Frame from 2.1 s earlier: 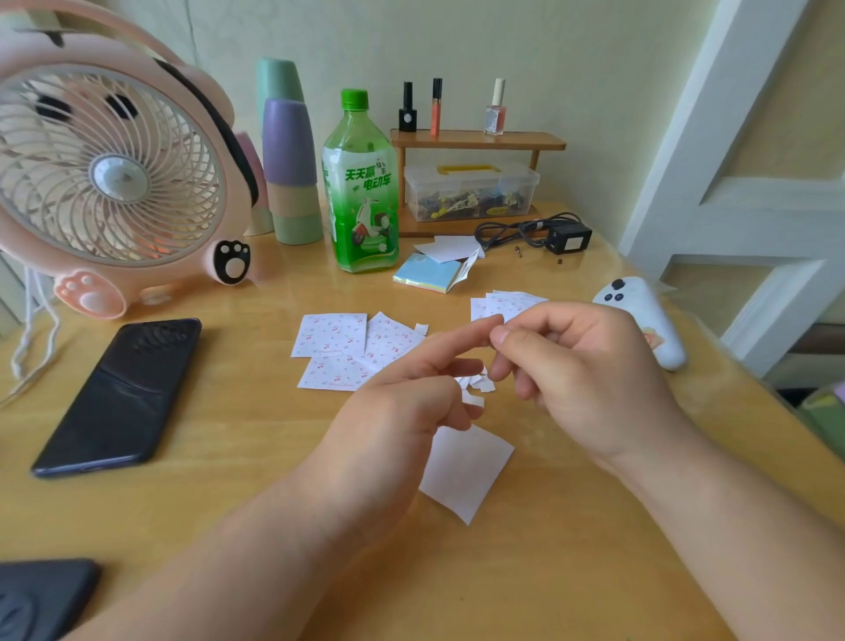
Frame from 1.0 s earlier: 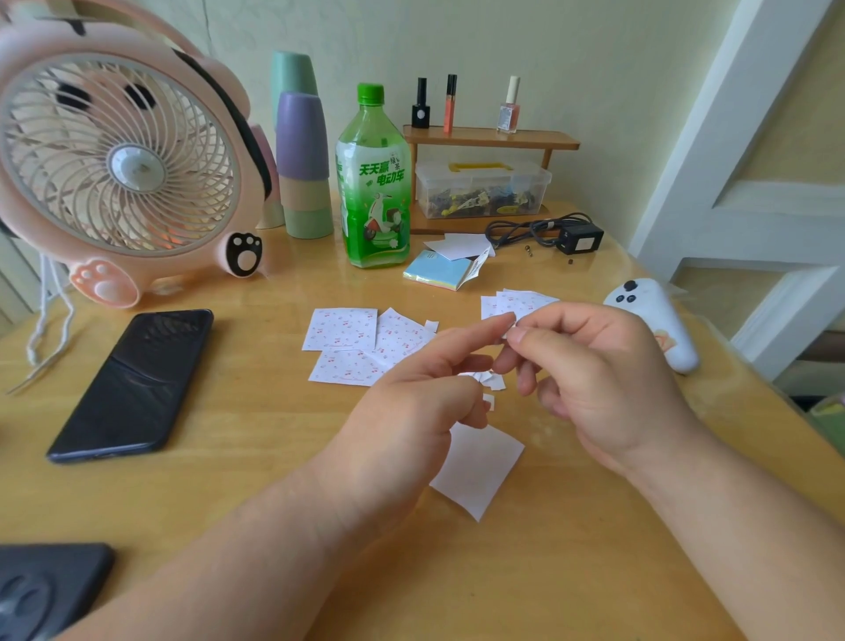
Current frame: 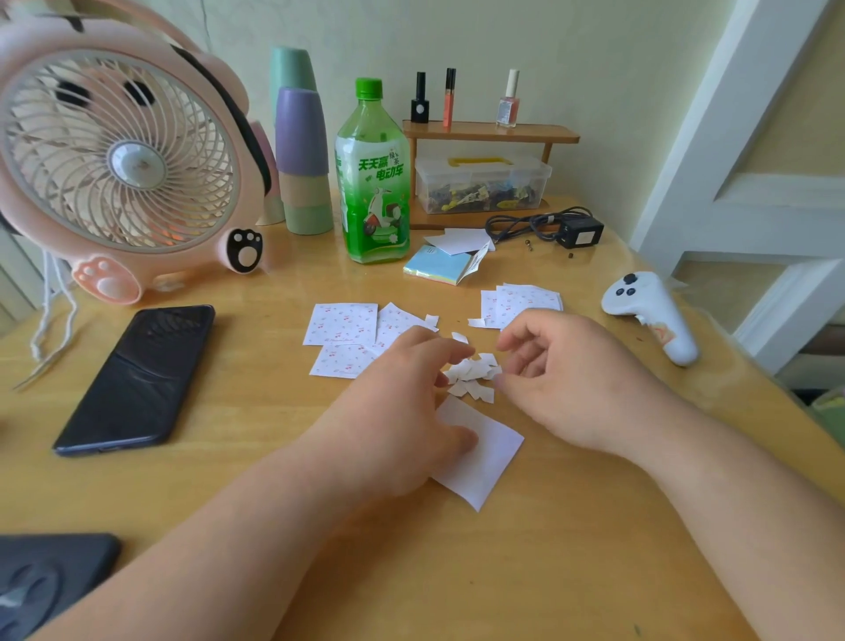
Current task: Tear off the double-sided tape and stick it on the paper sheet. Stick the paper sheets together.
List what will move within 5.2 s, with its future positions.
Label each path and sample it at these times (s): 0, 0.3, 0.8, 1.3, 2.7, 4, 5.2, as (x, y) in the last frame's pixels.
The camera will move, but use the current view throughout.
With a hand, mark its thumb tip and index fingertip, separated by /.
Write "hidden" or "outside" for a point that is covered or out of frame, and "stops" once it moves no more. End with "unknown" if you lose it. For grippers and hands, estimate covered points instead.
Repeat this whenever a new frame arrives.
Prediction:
square paper sheet with white back and floral front: (473, 452) (464, 483) (472, 487) (480, 486) (512, 391) (538, 376) (536, 381)
left hand: (475, 425)/(479, 344) (476, 435)/(481, 344) (486, 463)/(507, 380) (483, 466)/(512, 392) (475, 357)/(455, 302) (487, 367)/(510, 323) (482, 373)/(509, 352)
right hand: (491, 379)/(495, 353) (470, 487)/(473, 382) (480, 492)/(462, 412) (496, 496)/(459, 427) (497, 329)/(506, 302) (505, 359)/(489, 327) (511, 376)/(474, 348)

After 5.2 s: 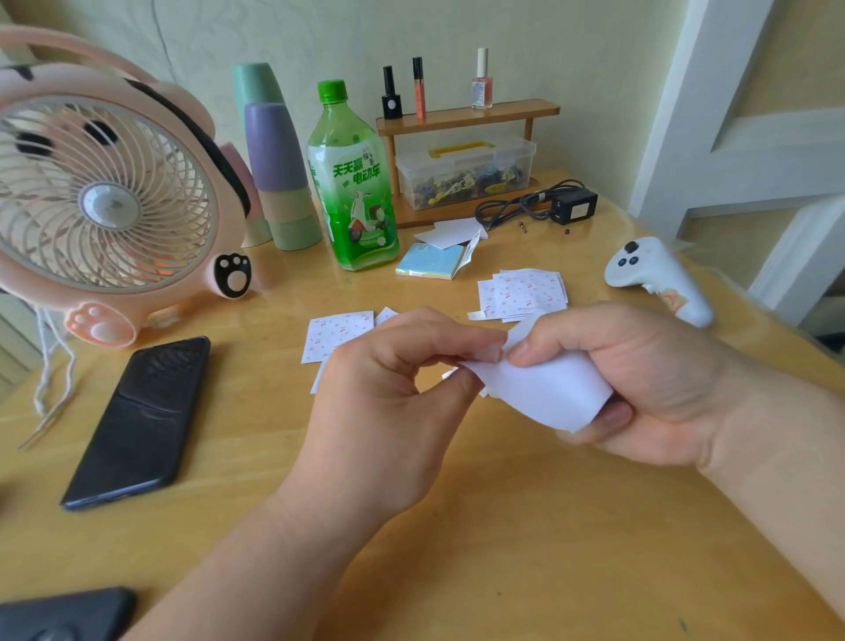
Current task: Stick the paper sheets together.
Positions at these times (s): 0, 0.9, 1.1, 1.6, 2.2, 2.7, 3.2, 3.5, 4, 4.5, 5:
square paper sheet with white back and floral front: (539, 374) (518, 362) (519, 367) (534, 396) (495, 374) (468, 375) (516, 326) (508, 329) (455, 312) (501, 375) (488, 398)
left hand: (483, 371)/(505, 347) (482, 347)/(485, 349) (493, 347)/(493, 343) (507, 384)/(444, 242) (457, 352)/(438, 307) (404, 318)/(358, 297) (439, 309)/(436, 309) (462, 333)/(485, 323) (432, 339)/(411, 301) (423, 319)/(394, 287) (437, 304)/(355, 272)
right hand: (511, 372)/(471, 345) (484, 340)/(483, 341) (499, 371)/(468, 357) (487, 385)/(497, 375) (501, 363)/(510, 390) (497, 354)/(482, 386) (494, 341)/(475, 363) (501, 349)/(475, 377) (560, 282)/(513, 259) (500, 404)/(495, 375) (500, 397)/(467, 351)

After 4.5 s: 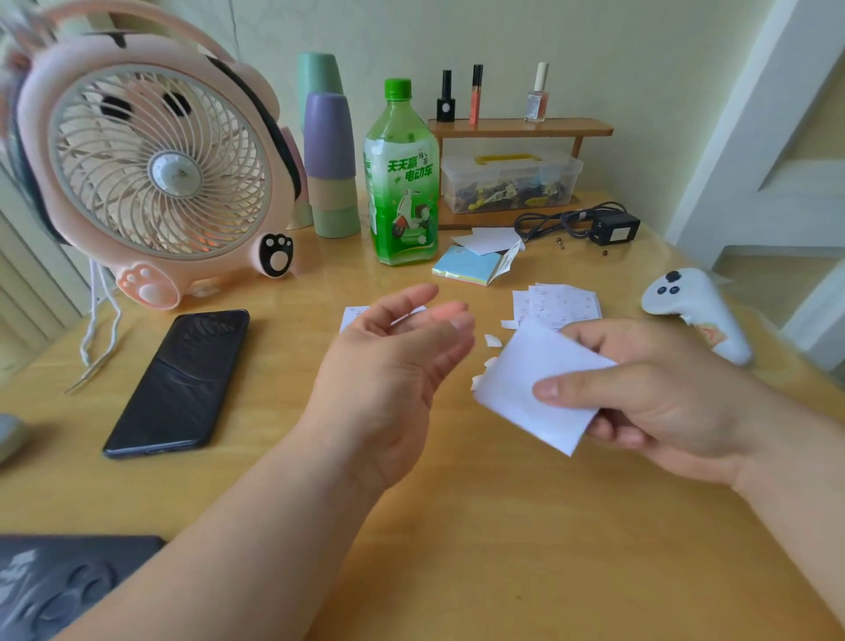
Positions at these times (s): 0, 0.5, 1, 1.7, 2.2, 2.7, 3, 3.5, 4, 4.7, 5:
square paper sheet with white back and floral front: (541, 385) (525, 406) (544, 458) (554, 456) (562, 441) (527, 411) (518, 410) (526, 426) (529, 434) (532, 470) (532, 470)
left hand: (473, 320)/(443, 286) (498, 306)/(415, 265) (546, 362)/(492, 307) (484, 321)/(508, 280) (529, 369)/(560, 323) (527, 393)/(521, 290) (533, 406)/(483, 261) (485, 423)/(473, 319) (465, 429)/(464, 320) (467, 296)/(454, 380) (443, 305)/(457, 334)
right hand: (539, 412)/(534, 383) (539, 405)/(508, 357) (554, 444)/(507, 410) (553, 434)/(500, 383) (549, 423)/(493, 369) (531, 410)/(494, 359) (536, 401)/(494, 340) (536, 401)/(509, 344) (541, 413)/(515, 370) (560, 371)/(570, 356) (618, 361)/(632, 355)

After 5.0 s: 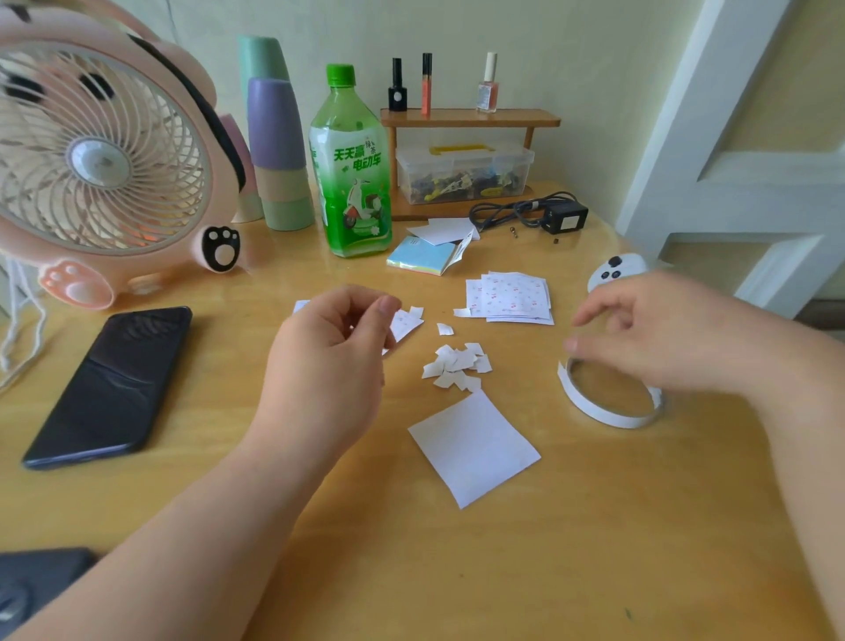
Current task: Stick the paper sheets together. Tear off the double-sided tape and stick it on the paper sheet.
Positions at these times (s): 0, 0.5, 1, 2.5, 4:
thin white roll of double-sided tape: (609, 391) (537, 350) (458, 355) (434, 358) hidden
left hand: (385, 294)/(399, 322) (419, 318)/(443, 306) (456, 314)/(467, 300) (416, 305)/(415, 314) (453, 412)/(500, 315)
right hand: (559, 343)/(571, 337) (530, 341)/(515, 317) (457, 355)/(430, 305) (425, 349)/(437, 383) (471, 318)/(471, 349)

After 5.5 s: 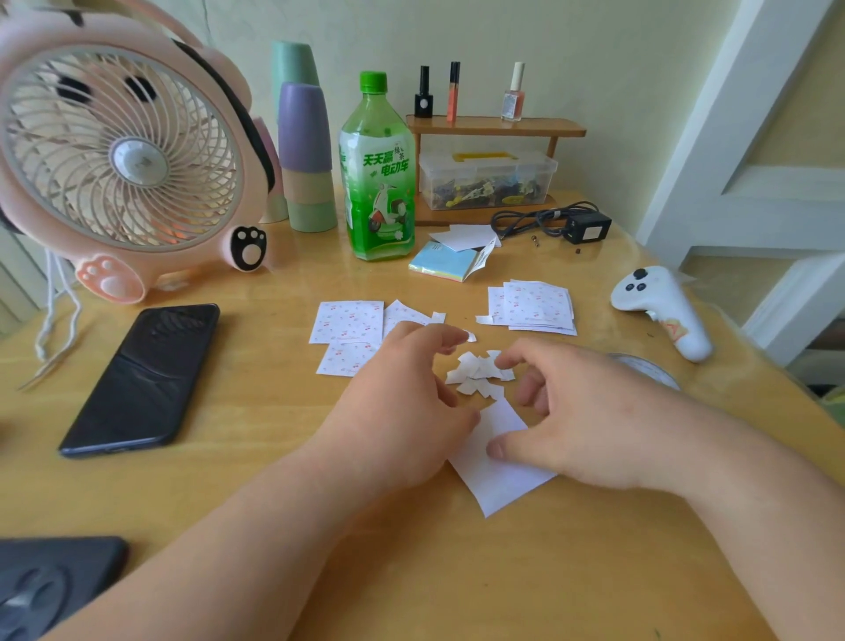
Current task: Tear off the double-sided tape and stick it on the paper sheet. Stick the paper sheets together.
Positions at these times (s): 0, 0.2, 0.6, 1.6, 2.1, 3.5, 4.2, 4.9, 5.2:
square paper sheet with white back and floral front: (499, 456) (496, 457) (496, 446) (521, 379) (531, 391) (540, 378) (544, 378) (533, 348) (518, 339)
left hand: (476, 401)/(473, 329) (477, 396)/(481, 330) (478, 409)/(504, 344) (498, 366)/(467, 303) (499, 366)/(476, 304) (478, 373)/(521, 320) (486, 371)/(515, 336) (498, 352)/(506, 361) (487, 347)/(496, 279)
right hand: (485, 441)/(488, 362) (485, 449)/(487, 349) (490, 444)/(475, 354) (494, 376)/(481, 362) (499, 385)/(484, 364) (511, 361)/(495, 351) (517, 366)/(484, 347) (518, 306)/(496, 351) (510, 346)/(518, 358)

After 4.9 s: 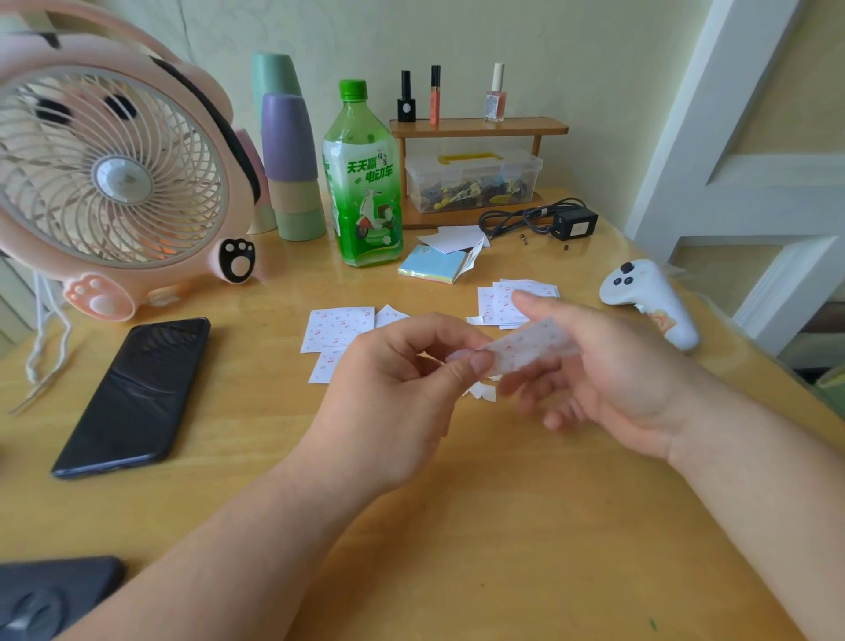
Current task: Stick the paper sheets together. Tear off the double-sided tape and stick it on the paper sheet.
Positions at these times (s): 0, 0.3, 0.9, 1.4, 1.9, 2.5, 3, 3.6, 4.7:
square paper sheet with white back and floral front: (518, 349) (502, 341) (526, 334) (466, 356) (458, 360) (473, 353) (465, 425) (471, 462) (471, 462)
left hand: (485, 353)/(492, 362) (474, 349)/(479, 281) (453, 376)/(447, 229) (409, 299)/(384, 286) (444, 359)/(452, 324) (459, 359)/(444, 326) (423, 388)/(448, 364) (467, 335)/(442, 382) (478, 326)/(484, 309)
right hand: (503, 307)/(485, 352) (496, 347)/(506, 358) (504, 349)/(504, 323) (480, 360)/(476, 372) (482, 374)/(451, 390) (486, 353)/(500, 312) (483, 396)/(466, 366) (491, 385)/(509, 362) (477, 362)/(469, 324)

